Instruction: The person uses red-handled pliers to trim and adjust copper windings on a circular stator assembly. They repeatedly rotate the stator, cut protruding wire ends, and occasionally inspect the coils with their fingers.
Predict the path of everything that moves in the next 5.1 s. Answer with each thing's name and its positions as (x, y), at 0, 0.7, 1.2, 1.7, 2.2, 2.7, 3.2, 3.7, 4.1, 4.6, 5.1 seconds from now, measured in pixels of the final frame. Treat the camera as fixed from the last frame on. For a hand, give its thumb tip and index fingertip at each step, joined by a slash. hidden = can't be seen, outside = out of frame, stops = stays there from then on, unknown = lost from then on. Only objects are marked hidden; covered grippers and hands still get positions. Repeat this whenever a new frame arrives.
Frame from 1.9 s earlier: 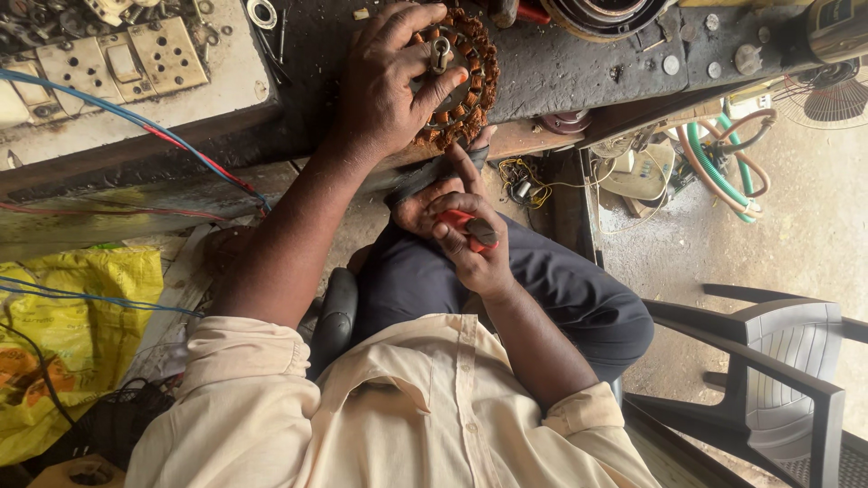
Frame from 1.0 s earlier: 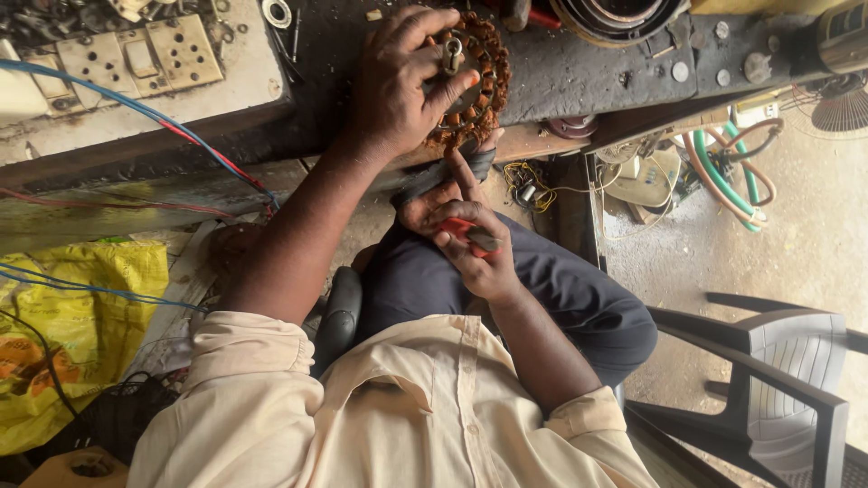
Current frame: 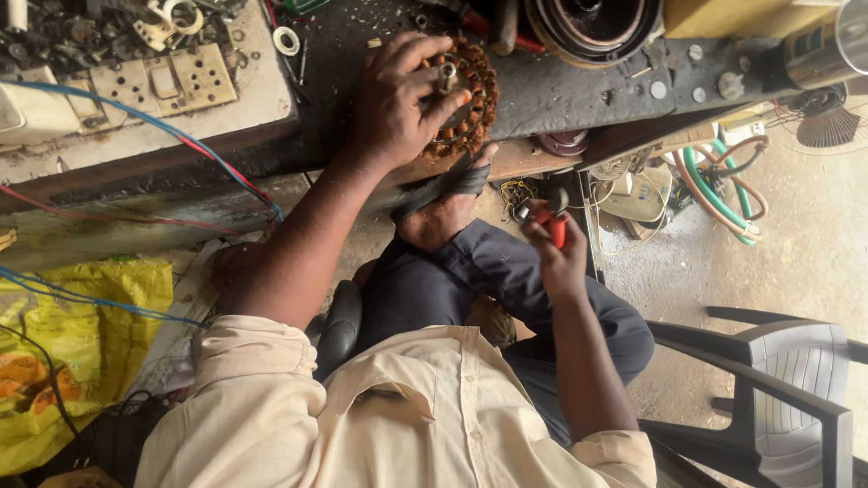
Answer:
circular stator with copper windings: (446, 98) (456, 99) (451, 107) (451, 107) (451, 107) (451, 107) (451, 107) (452, 109) (452, 109) (453, 112) (457, 118)
red-handled cutting pliers: (552, 220) (580, 223) (581, 225) (578, 225) stops
left hand: (465, 97)/(445, 88) (442, 86)/(427, 19) (391, 62)/(401, 12) (399, 66)/(402, 15) (403, 67)/(406, 18) (404, 66)/(410, 23) (422, 74)/(417, 29) (433, 82)/(422, 35) (435, 83)/(423, 38) (434, 78)/(418, 28) (457, 86)/(457, 71)
right hand: (534, 228)/(536, 208) (562, 231)/(562, 229) (562, 236)/(561, 234) (558, 237)/(558, 235) stops

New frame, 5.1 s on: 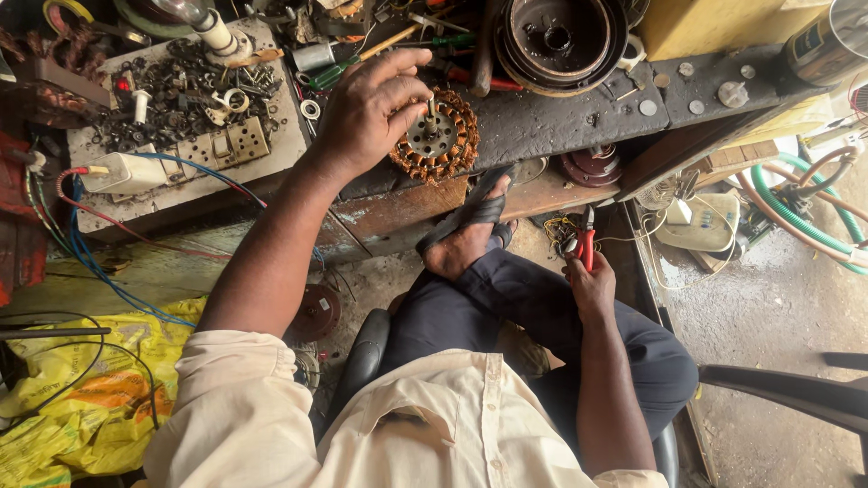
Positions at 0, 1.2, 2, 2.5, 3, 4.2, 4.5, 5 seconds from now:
left hand: (427, 110)/(423, 97) (427, 140)/(408, 97) (435, 152)/(413, 109) (477, 199)/(453, 162) (465, 165)/(452, 149) (459, 174)/(443, 161) (459, 171)/(444, 164) (456, 165)/(443, 166)

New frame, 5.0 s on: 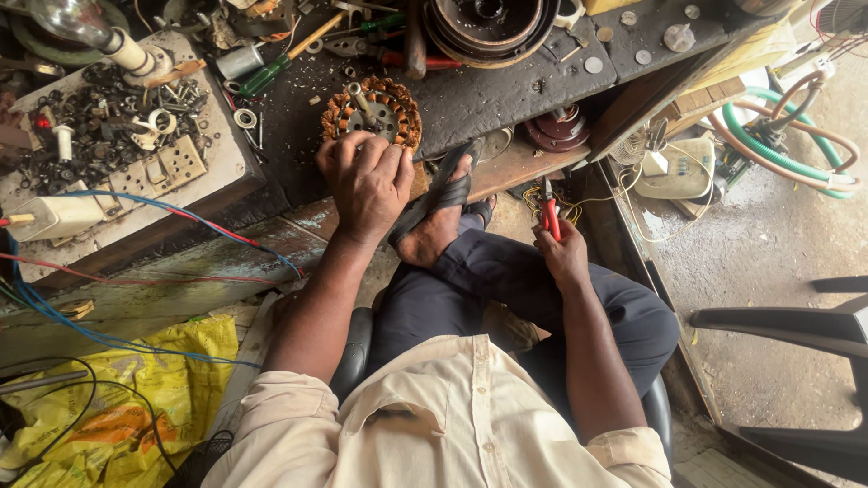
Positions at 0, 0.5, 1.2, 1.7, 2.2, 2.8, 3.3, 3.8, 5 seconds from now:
circular stator with copper windings: (370, 121) (377, 114) (377, 114) (376, 102) (379, 107) (388, 109) (382, 103) (376, 95) (370, 96)
red-handled cutting pliers: (549, 213) (553, 210) (562, 204) (558, 201) (557, 201) (558, 201) (557, 200) (558, 200) (478, 216)
left hand: (410, 150)/(398, 153) (393, 168)/(352, 126) (368, 100)/(384, 34) (377, 94)/(379, 33) (379, 102)/(378, 42) (393, 107)/(374, 67) unknown
right hand: (536, 228)/(541, 227) (540, 228)/(545, 223) (548, 220)/(553, 218) (546, 213)/(549, 214) (546, 213)/(550, 215) (546, 213)/(551, 212) (546, 214)/(550, 211) (547, 212)/(551, 211) (472, 233)/(477, 222)

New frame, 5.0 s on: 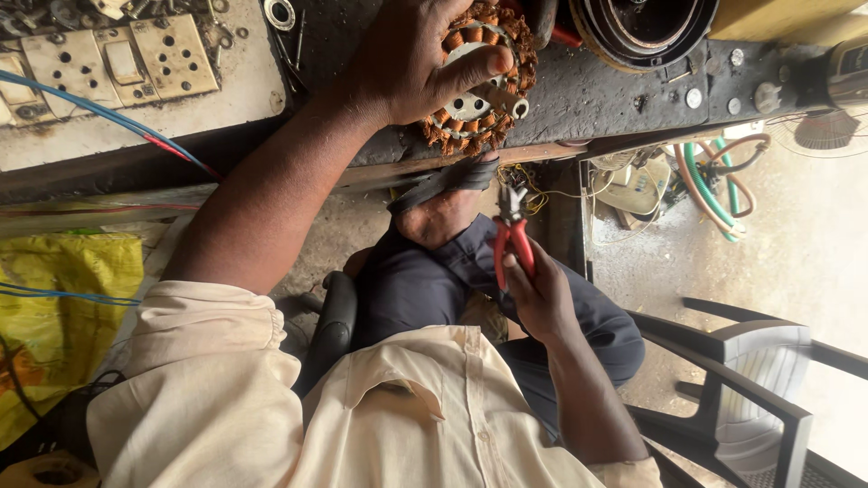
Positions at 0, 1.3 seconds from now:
red-handled cutting pliers: (513, 236) (499, 193)
right hand: (505, 256)/(505, 239) (495, 214)/(497, 200)

